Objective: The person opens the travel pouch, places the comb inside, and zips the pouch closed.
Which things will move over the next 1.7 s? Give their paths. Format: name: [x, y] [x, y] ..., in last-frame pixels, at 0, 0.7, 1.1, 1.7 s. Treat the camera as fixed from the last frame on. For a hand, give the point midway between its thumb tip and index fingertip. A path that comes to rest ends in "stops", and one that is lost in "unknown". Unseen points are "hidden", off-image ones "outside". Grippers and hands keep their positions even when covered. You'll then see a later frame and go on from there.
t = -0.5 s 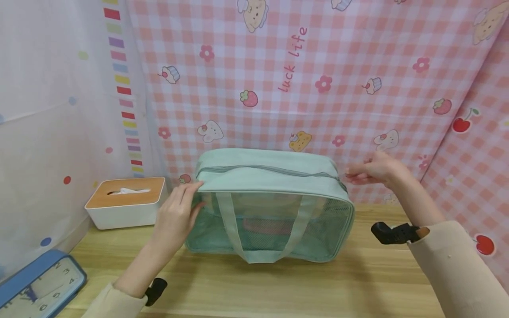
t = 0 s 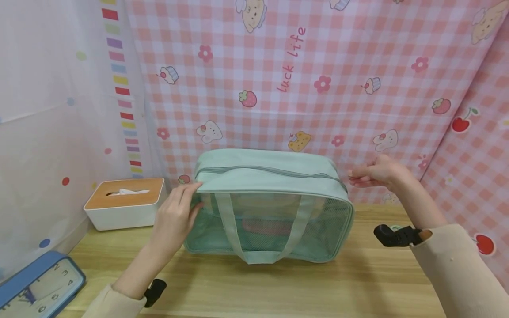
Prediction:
right hand: [344, 175] [350, 184] [352, 192] [350, 198]

